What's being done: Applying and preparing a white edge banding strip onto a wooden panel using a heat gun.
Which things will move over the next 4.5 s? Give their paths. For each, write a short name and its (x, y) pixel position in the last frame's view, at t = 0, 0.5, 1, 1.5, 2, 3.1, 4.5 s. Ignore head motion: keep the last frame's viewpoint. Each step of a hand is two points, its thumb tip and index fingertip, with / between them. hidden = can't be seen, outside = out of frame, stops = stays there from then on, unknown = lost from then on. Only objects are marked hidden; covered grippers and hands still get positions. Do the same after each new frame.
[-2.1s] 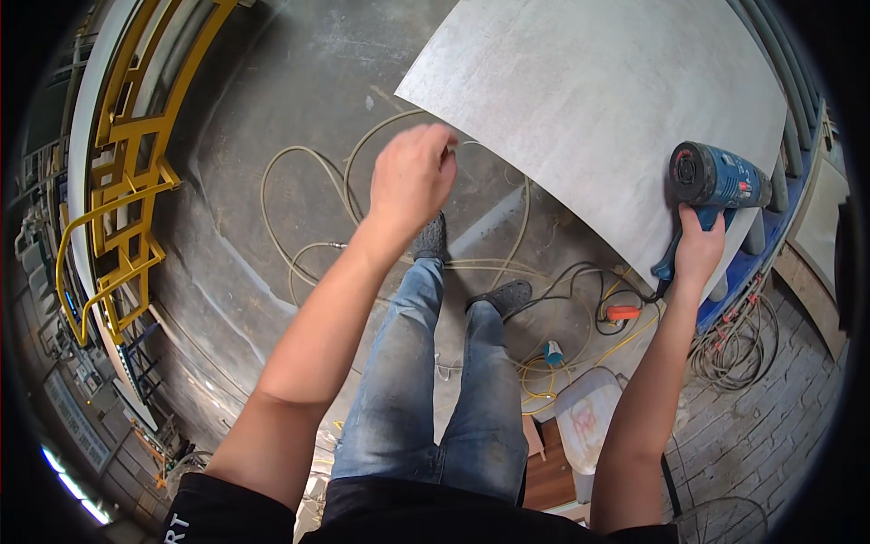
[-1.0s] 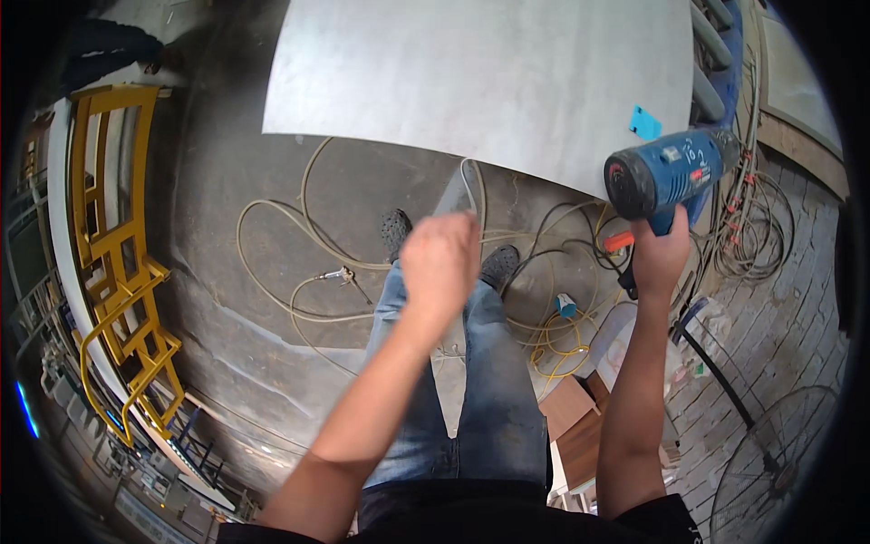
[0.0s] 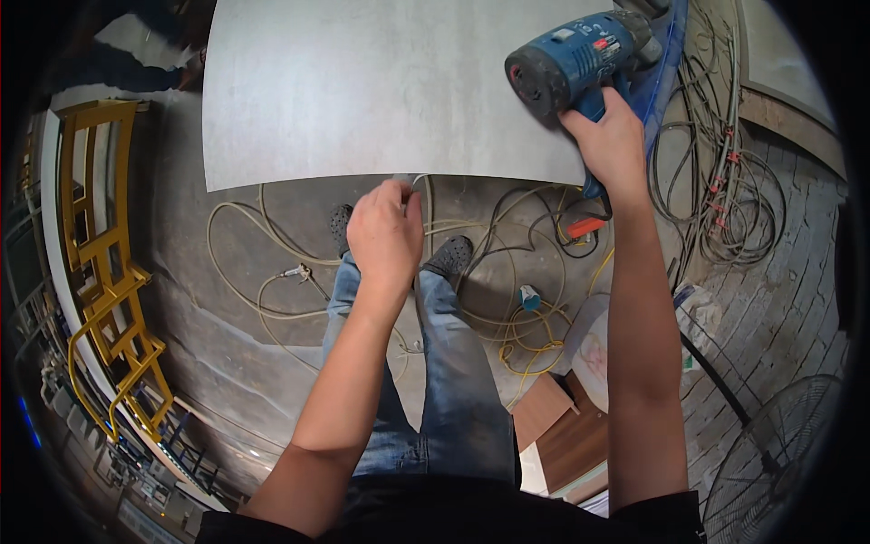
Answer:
blue heat gun: (578, 65) (562, 68) (548, 69) (546, 70) (634, 298) (577, 256) (577, 256)
white edge banding strip: (412, 186) (558, 236) (547, 438) (471, 279) (295, 270) (414, 293) (483, 259)
left hand: (416, 198)/(406, 196) (585, 302)/(582, 295) (597, 455)/(600, 452) (427, 325)/(435, 311) (283, 321)/(278, 294) (378, 339)/(388, 339) (455, 254)/(483, 257)
right hand: (566, 109)/(590, 93) (568, 119)/(592, 100) (573, 124)/(595, 102) (585, 123)/(600, 104) (612, 318)/(625, 304) (554, 297)/(560, 286) (473, 311)/(498, 280)

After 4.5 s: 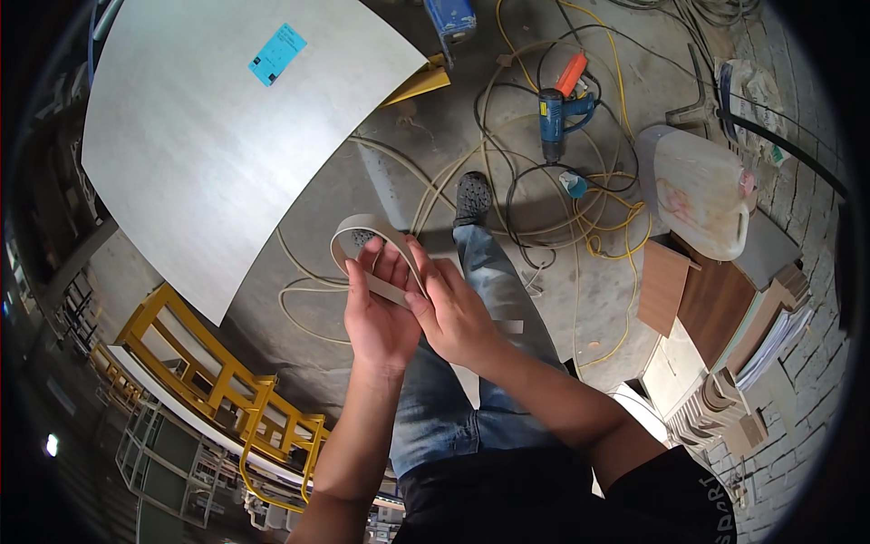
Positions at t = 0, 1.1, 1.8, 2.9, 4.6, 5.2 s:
white edge banding strip: (381, 245) (410, 234) (492, 224) (543, 256) (506, 347) (507, 328)
left hand: (347, 265)/(381, 242) (419, 245)/(419, 226) (468, 310)/(470, 318) (480, 340)/(483, 333) (496, 309)/(511, 318) (506, 340)/(503, 343)
right hand: (410, 296)/(416, 249) (436, 292)/(432, 267) (492, 219)/(482, 207) (548, 218)/(532, 234) (514, 329)/(515, 309) (517, 313)/(517, 281)

